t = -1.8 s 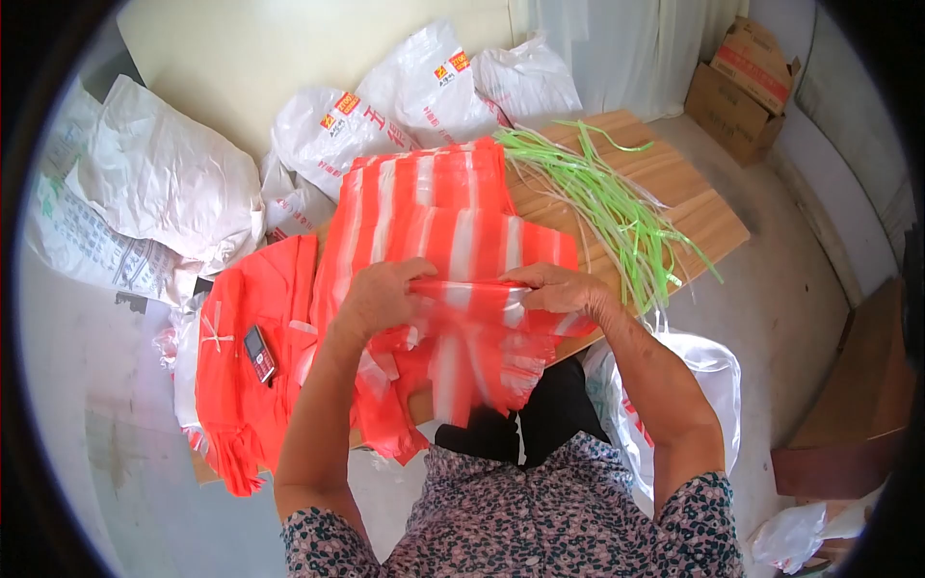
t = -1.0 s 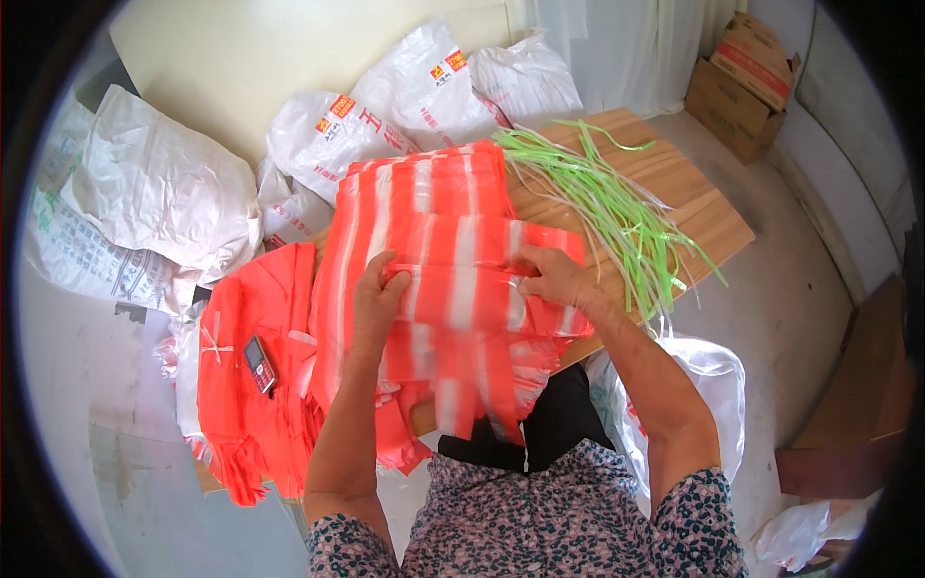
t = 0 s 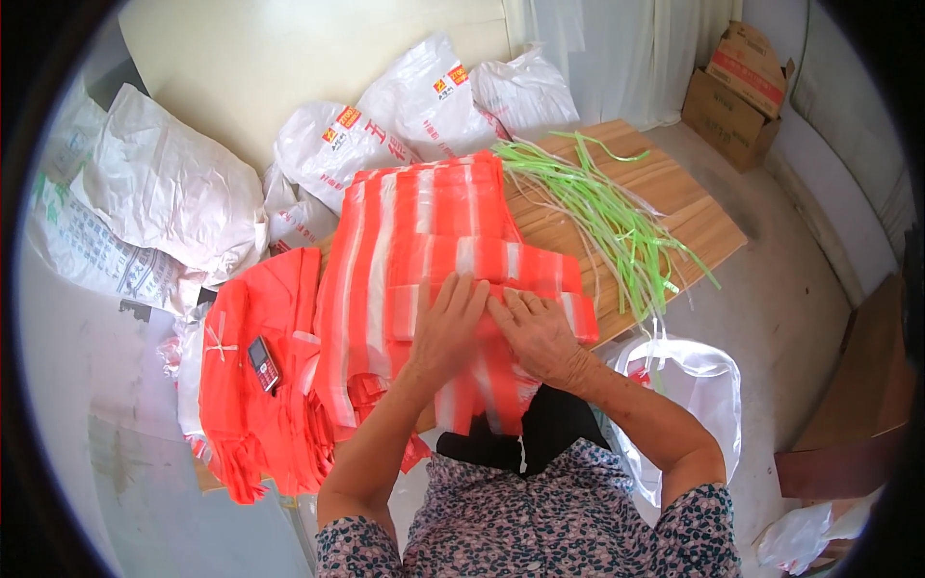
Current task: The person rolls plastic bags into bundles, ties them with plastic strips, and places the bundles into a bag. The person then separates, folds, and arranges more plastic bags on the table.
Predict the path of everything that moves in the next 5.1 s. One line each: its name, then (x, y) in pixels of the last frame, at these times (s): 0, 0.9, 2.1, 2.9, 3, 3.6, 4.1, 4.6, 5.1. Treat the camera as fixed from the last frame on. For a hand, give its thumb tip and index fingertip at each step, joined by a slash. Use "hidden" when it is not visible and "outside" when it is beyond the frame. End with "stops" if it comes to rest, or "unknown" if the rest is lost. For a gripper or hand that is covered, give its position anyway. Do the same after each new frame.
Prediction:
red and white striped plastic bag bundle: (488, 303) (486, 302) (494, 334) (484, 340) (481, 346) (476, 359) (463, 316) (460, 338) (514, 369)
left hand: (479, 336)/(481, 285) (410, 304)/(416, 280) (491, 322)/(497, 312) (452, 328)/(457, 309) (427, 325)/(442, 307) (378, 332)/(388, 317) (465, 310)/(446, 294) (474, 345)/(462, 327) (519, 416)/(520, 384)
right hand: (511, 338)/(497, 298) (554, 316)/(543, 298) (536, 373)/(547, 360) (557, 376)/(567, 354) (563, 376)/(570, 358) (584, 359)/(576, 354) (556, 346)/(550, 336) (524, 400)/(523, 399) (528, 334)/(524, 315)

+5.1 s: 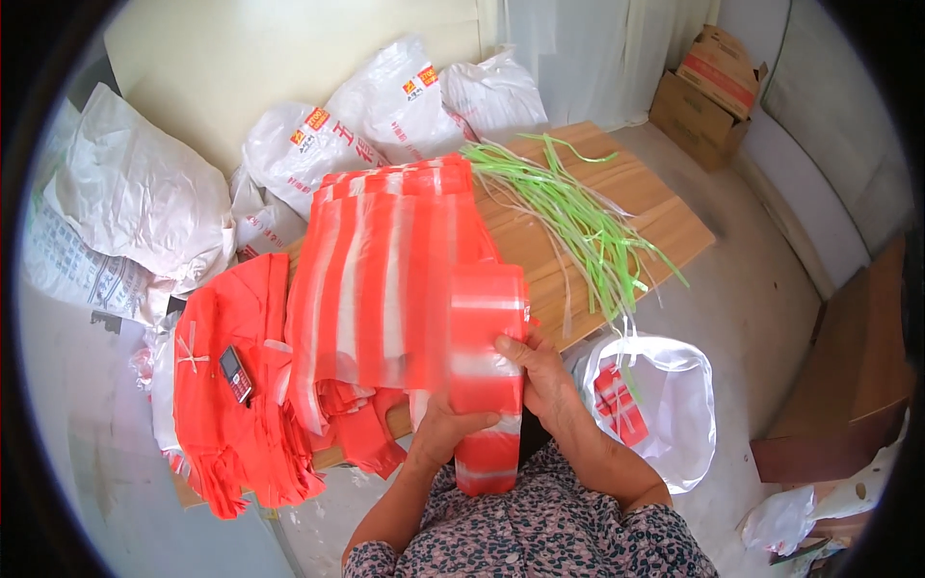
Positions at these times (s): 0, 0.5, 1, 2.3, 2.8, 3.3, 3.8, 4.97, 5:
red and white striped plastic bag bundle: (487, 373) (474, 369) (445, 361) (484, 372) (493, 388) (494, 386) stops
translucent white plastic tie strip: (567, 296) (567, 296) (545, 280) (483, 367) (486, 375) (486, 381) (475, 373) (518, 405) (514, 411)
left hand: (494, 419)/(493, 386) (481, 406)/(468, 365) (457, 408)/(439, 359) (478, 413)/(471, 359) (488, 415)/(487, 369) (467, 392)/(457, 354) (443, 354)/(450, 344) (513, 408)/(523, 398) (514, 409)/(525, 399)
right hand: (500, 338)/(494, 318) (511, 320)/(511, 305) (545, 309)/(538, 303) (506, 382)/(495, 373) (537, 405)/(534, 395) (542, 415)/(540, 403) (532, 410)/(527, 398) (545, 376)/(530, 339) (538, 380)/(516, 343)

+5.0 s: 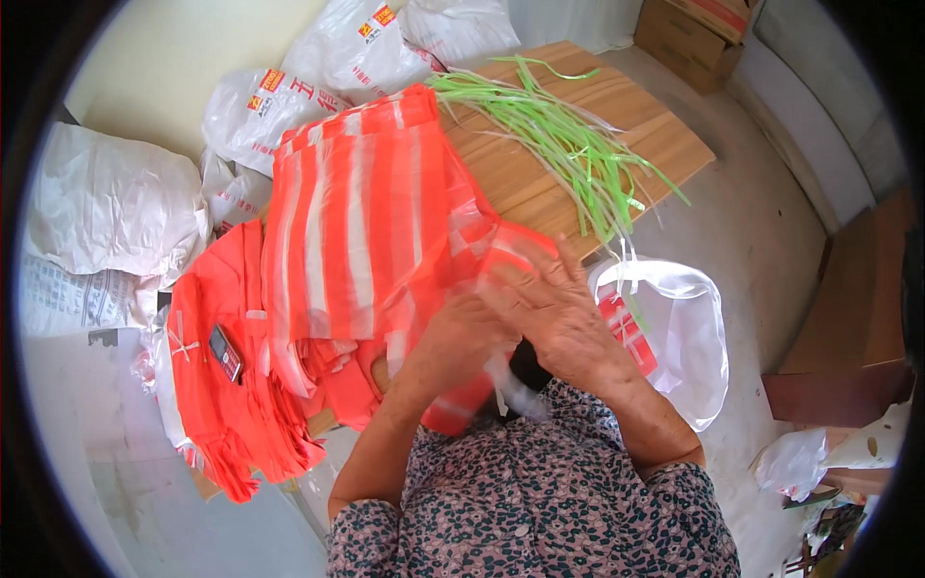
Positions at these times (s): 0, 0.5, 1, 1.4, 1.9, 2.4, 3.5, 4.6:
red and white striped plastic bag bundle: (484, 325) (494, 327) (496, 329) (497, 327) (494, 328) (500, 328) (511, 335) (513, 330)
translucent white plastic tie strip: (499, 354) (508, 329) (508, 323) (503, 327) (507, 327) (507, 327) (511, 340) (519, 335)
left hand: (505, 349)/(516, 337) (505, 324)/(507, 316) (500, 331)/(502, 331) (487, 331)/(491, 323) (471, 307)/(474, 329) (489, 320)/(493, 319) (504, 335)/(501, 336) (509, 337)/(516, 323)
right hand: (526, 315)/(495, 275) (523, 339)/(522, 331) (511, 322)/(505, 304) (522, 330)/(514, 316) (532, 331)/(532, 326) (525, 336)/(527, 331) (518, 358)/(522, 355) (519, 336)/(517, 326)

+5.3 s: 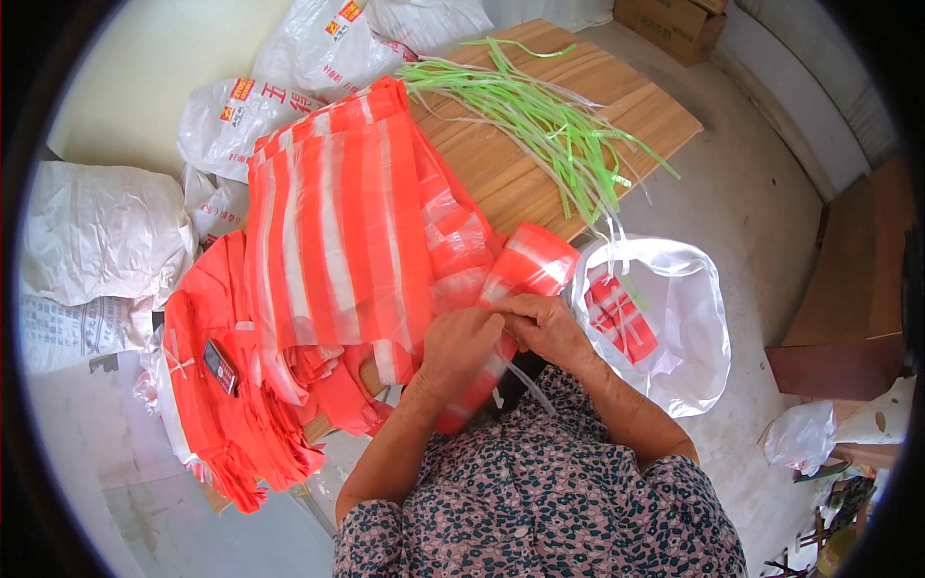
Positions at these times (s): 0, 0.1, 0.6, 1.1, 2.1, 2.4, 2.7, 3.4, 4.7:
red and white striped plastic bag bundle: (497, 324) (497, 323) (498, 324) (499, 324) (501, 322) (501, 322) (502, 322) (509, 328) (399, 233)
left hand: (493, 335)/(496, 321) (490, 335)/(494, 318) (489, 327)/(491, 314) (491, 325)/(493, 316) (491, 330)/(490, 331) (486, 334)/(480, 335) (484, 338)/(474, 324) (476, 362)/(458, 331) (364, 257)/(355, 218)
right hand: (502, 319)/(497, 308) (502, 319)/(497, 308) (505, 319)/(505, 311) (508, 315)/(501, 304) (531, 312)/(529, 304) (540, 307)/(540, 302) (543, 312)/(551, 297) (547, 308)/(540, 283) (496, 205)/(504, 172)

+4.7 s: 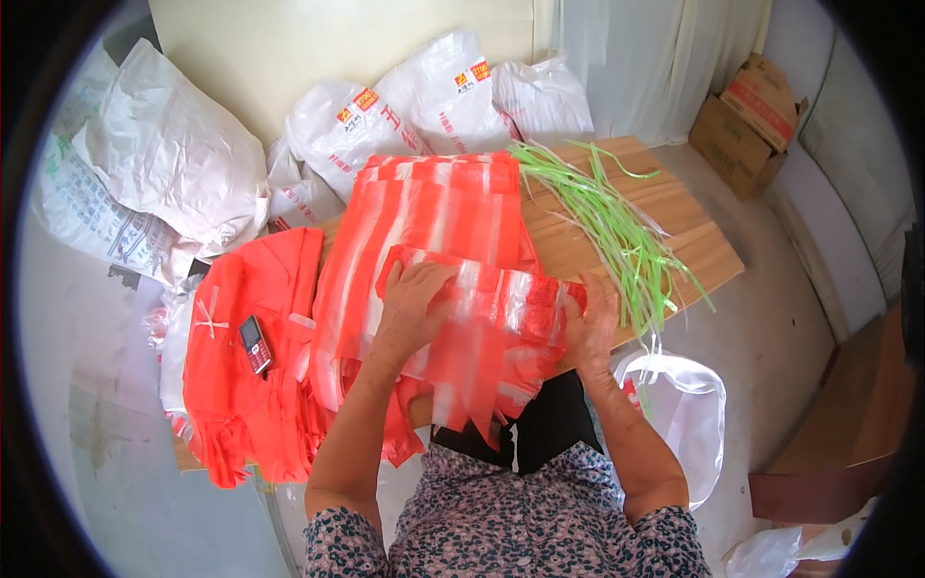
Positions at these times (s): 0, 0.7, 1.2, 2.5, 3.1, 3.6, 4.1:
left hand: (447, 305)/(454, 269) (482, 305)/(477, 294) (477, 284)/(473, 284) (464, 327)/(481, 297) (469, 308)/(482, 278) (453, 299)/(462, 275) (406, 296)/(422, 275)
right hand: (567, 299)/(584, 274) (522, 315)/(530, 311) (526, 300)/(535, 298) (537, 308)/(536, 291) (517, 316)/(518, 281) (538, 311)/(537, 293) (563, 326)/(553, 302)

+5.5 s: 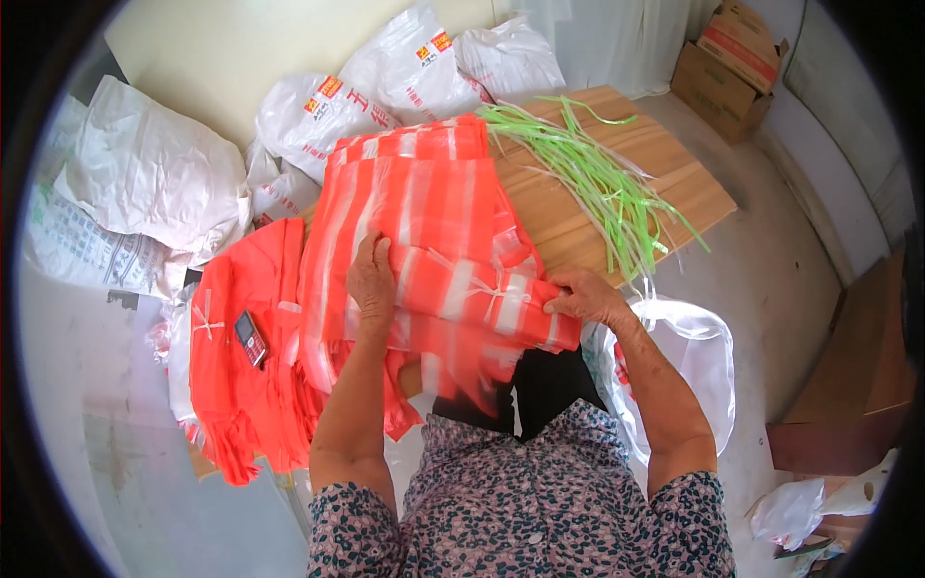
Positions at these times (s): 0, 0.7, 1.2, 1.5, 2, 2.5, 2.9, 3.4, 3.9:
red and white striped plastic bag bundle: (477, 296) (465, 359) (507, 364) (505, 366) (508, 365) (513, 365) (508, 365) (513, 363) (516, 365)
translucent white plastic tie strip: (493, 293) (477, 358) (517, 383) (516, 376) (518, 371) stops
left hand: (384, 240)/(376, 232) (486, 391)/(493, 379) (516, 408)/(518, 391) (514, 411)/(518, 393) (516, 408)/(520, 397) (496, 385)/(506, 387) (483, 371)/(499, 366) (516, 408)/(515, 388) (518, 414)/(523, 393)
right hand: (546, 308)/(547, 291) (528, 402)/(520, 402) (536, 396)/(524, 400) (537, 377)/(520, 387) (527, 381)/(516, 378) (513, 425)/(507, 410) (509, 430)/(503, 417) (525, 416)/(523, 406) (541, 372)/(533, 367)

